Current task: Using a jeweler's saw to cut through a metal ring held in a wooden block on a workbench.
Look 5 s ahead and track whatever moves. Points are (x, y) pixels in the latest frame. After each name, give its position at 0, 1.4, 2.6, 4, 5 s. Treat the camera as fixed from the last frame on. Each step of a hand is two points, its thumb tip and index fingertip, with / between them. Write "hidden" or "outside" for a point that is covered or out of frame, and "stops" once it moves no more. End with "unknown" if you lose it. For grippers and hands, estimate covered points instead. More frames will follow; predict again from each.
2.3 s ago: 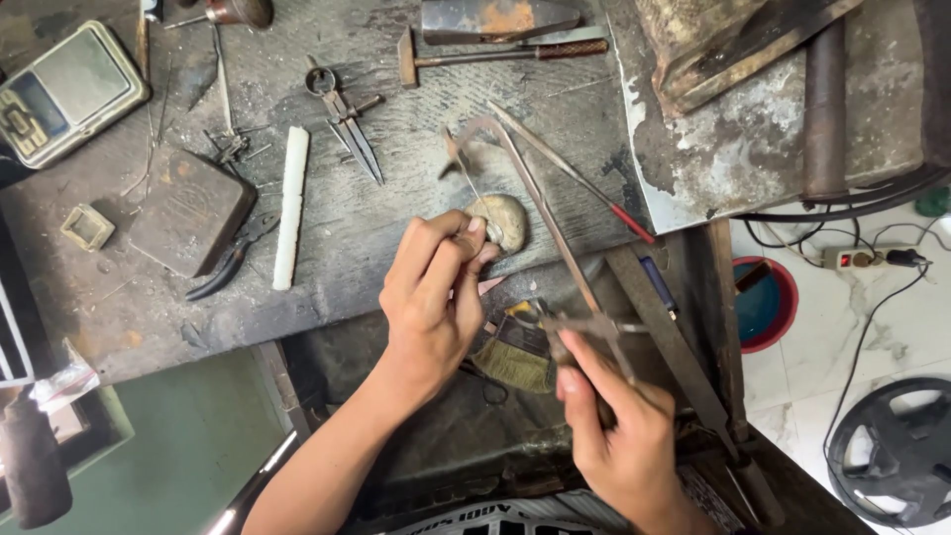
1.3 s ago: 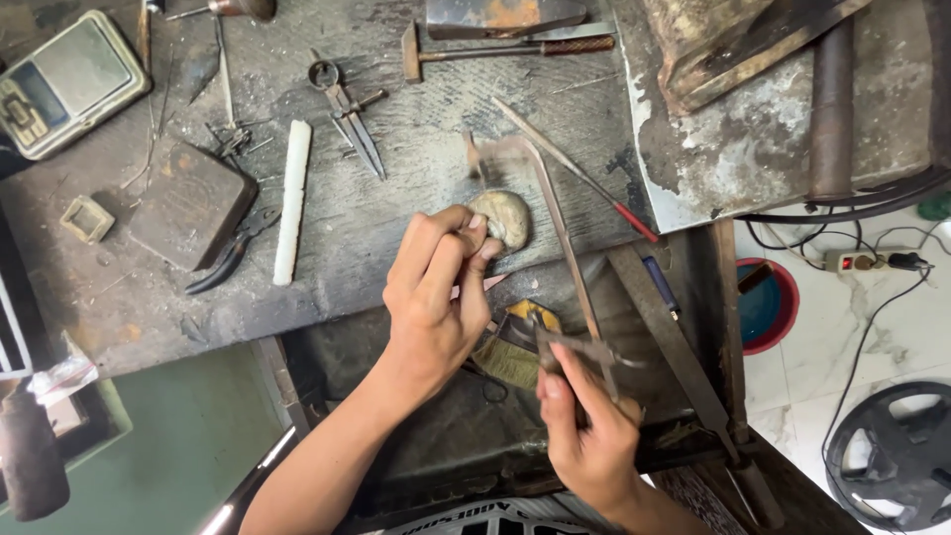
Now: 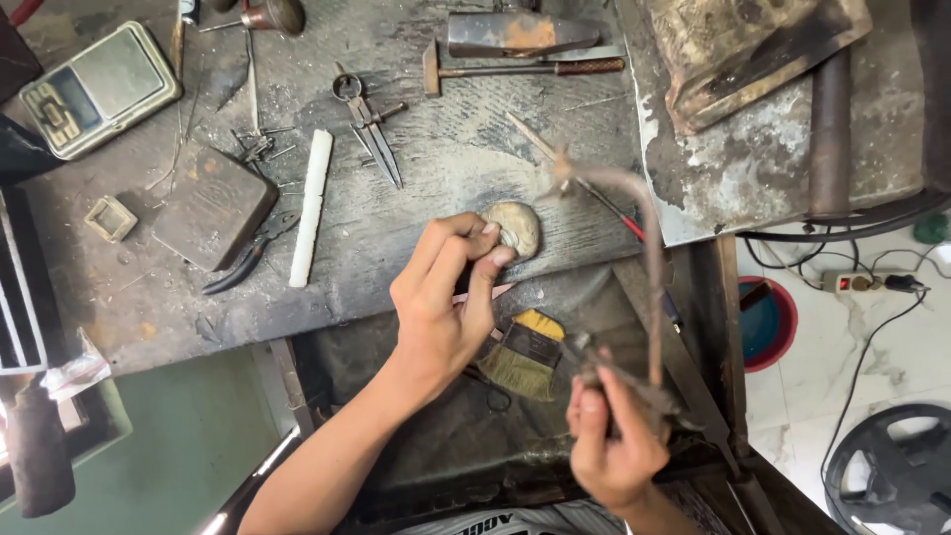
jeweler's saw: (654, 297) (666, 250) (658, 249) stops
silver metal ring: (505, 239) (482, 233) (485, 235) stops
left hand: (497, 245)/(489, 255) (473, 251)/(449, 199) (477, 253)/(454, 204) (475, 254)/(452, 205) (481, 263)/(457, 204)
right hand: (585, 395)/(590, 371) (600, 349)/(616, 326) stops

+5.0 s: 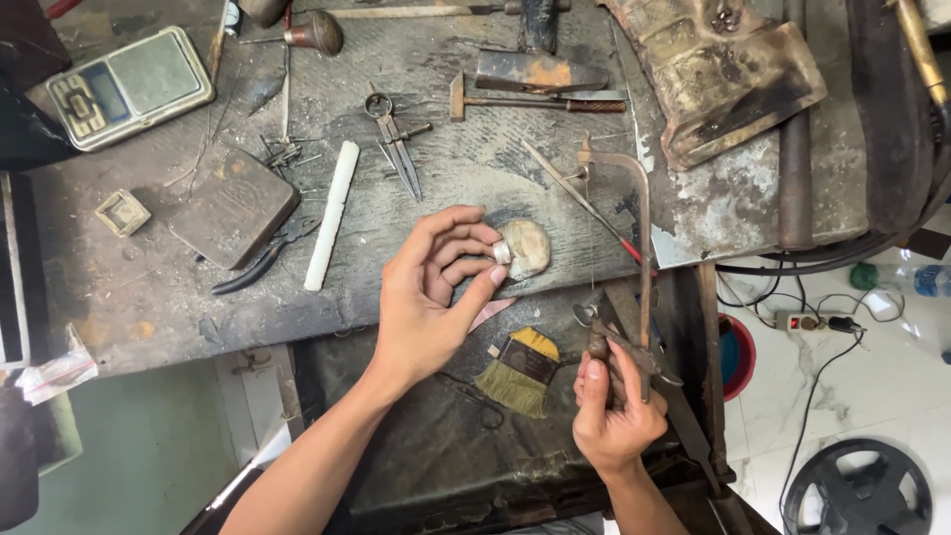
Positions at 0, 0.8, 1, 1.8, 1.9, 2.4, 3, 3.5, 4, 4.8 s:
jeweler's saw: (646, 272) (651, 270) (658, 272) (648, 271) (649, 271) (638, 269) (612, 295) (587, 317) (568, 321) (607, 273)
silver metal ring: (502, 253) (504, 253) (504, 249) (503, 252) (503, 252) (482, 257) (449, 245) (449, 245) (449, 245) (527, 248)
white wax stick: (331, 215) (331, 215) (331, 215) (331, 215) (331, 215) (331, 215) (334, 203) (507, 322) (406, 223) (336, 205)
left hand: (500, 271)/(481, 215) (502, 271)/(480, 213) (505, 271)/(481, 216) (506, 272)/(500, 241) (505, 272)/(499, 242) (492, 272)/(490, 244) (337, 220)/(319, 184) (509, 324)/(520, 290) (404, 241)/(396, 206) (529, 261)/(524, 240)
right hand: (596, 366)/(605, 344) (598, 365)/(609, 340) (600, 365)/(610, 342) (594, 366)/(605, 339) (593, 366)/(605, 340) (591, 364)/(598, 338) (570, 378)/(588, 357) (565, 397)/(577, 366) (556, 395)/(571, 364) (579, 399)/(606, 345)

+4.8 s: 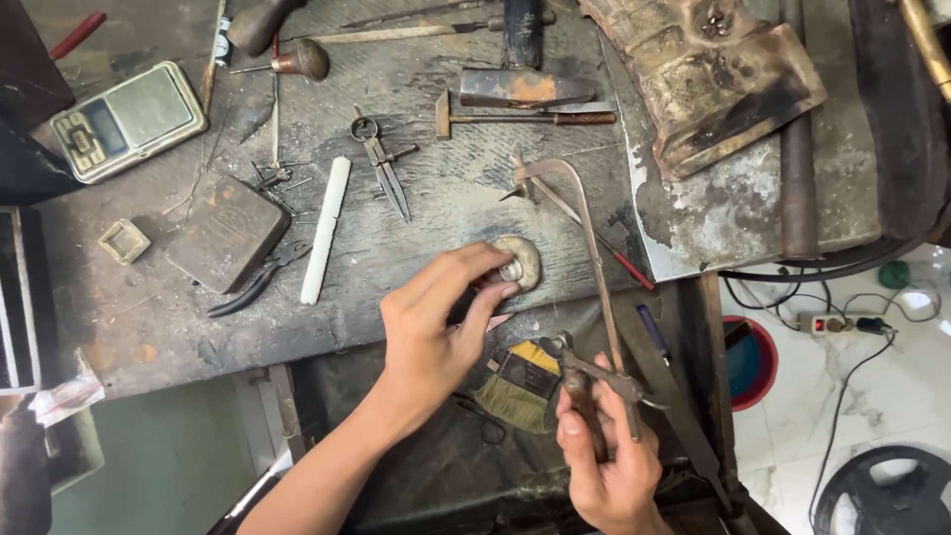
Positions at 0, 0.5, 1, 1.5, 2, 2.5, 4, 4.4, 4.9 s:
jeweler's saw: (600, 288) (583, 266) (573, 260) (579, 275) (589, 294) (583, 284) (599, 276) (596, 276) (589, 278)
left hand: (514, 281)/(507, 261) (505, 274)/(508, 265) (497, 272)/(505, 267) (493, 272)/(502, 272) (494, 276)/(506, 261) (494, 274)/(503, 265) (502, 271)/(506, 255) (497, 265)/(501, 261) (496, 266)/(501, 255)
right hand: (573, 418)/(601, 362) (556, 382)/(564, 348) (548, 373)/(556, 342) (546, 386)/(554, 354) (562, 407)/(568, 372) (554, 399)/(560, 364) (561, 391)/(572, 358) stops

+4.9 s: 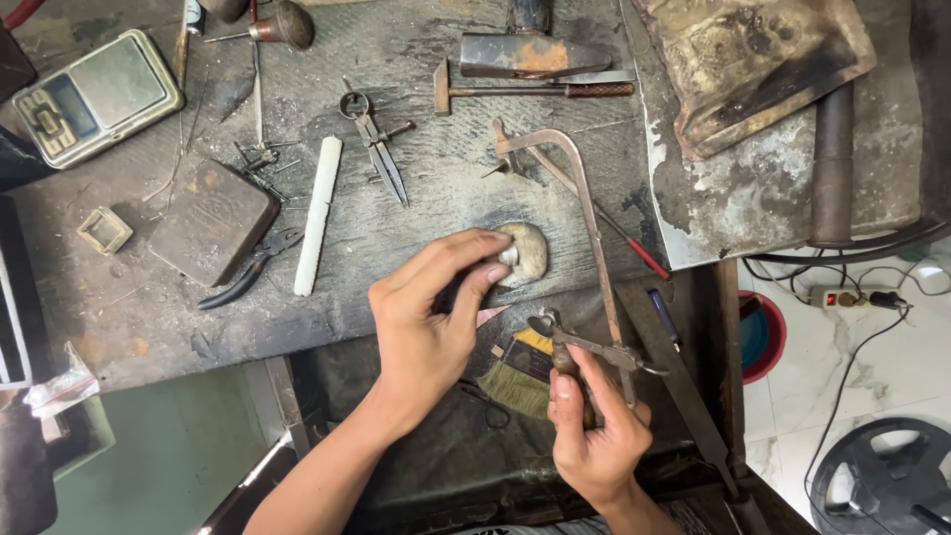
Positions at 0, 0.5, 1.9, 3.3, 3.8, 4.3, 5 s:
jeweler's saw: (600, 267) (583, 263) (578, 285) (634, 291) (577, 265) (584, 299) (580, 274)
right hand: (562, 383)/(574, 351) (556, 380)/(559, 346) (554, 398)/(558, 363) (575, 402)/(585, 370) (557, 385)/(563, 349) (567, 417)/(571, 381) (561, 403)/(565, 359)

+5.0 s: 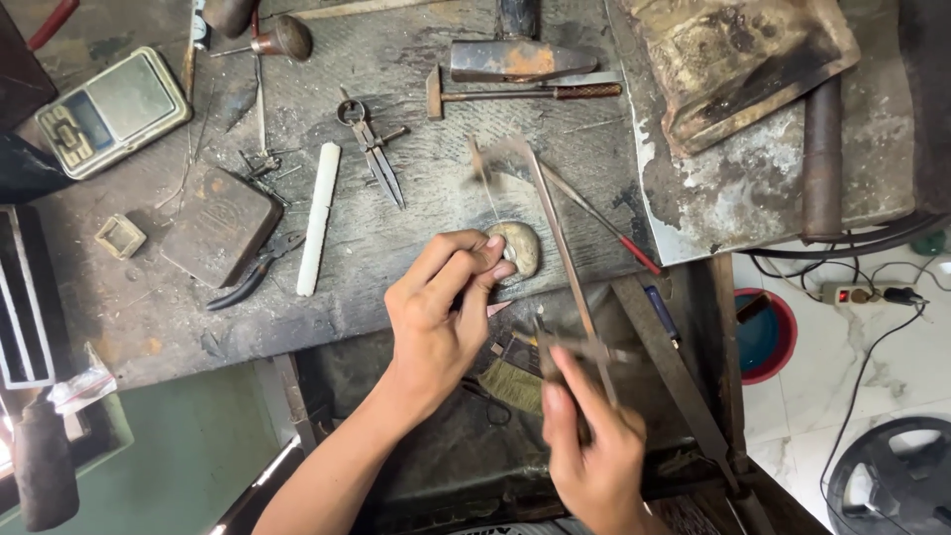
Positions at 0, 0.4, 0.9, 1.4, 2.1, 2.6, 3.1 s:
jeweler's saw: (571, 270) (570, 271) (581, 297) (573, 276) (584, 300) (575, 281) (567, 251)
right hand: (553, 396)/(557, 354) (555, 402)/(557, 360) (577, 422)/(575, 381) (561, 404)/(563, 365) (570, 426)/(577, 388) (558, 406)/(563, 368) (549, 377)/(551, 338)

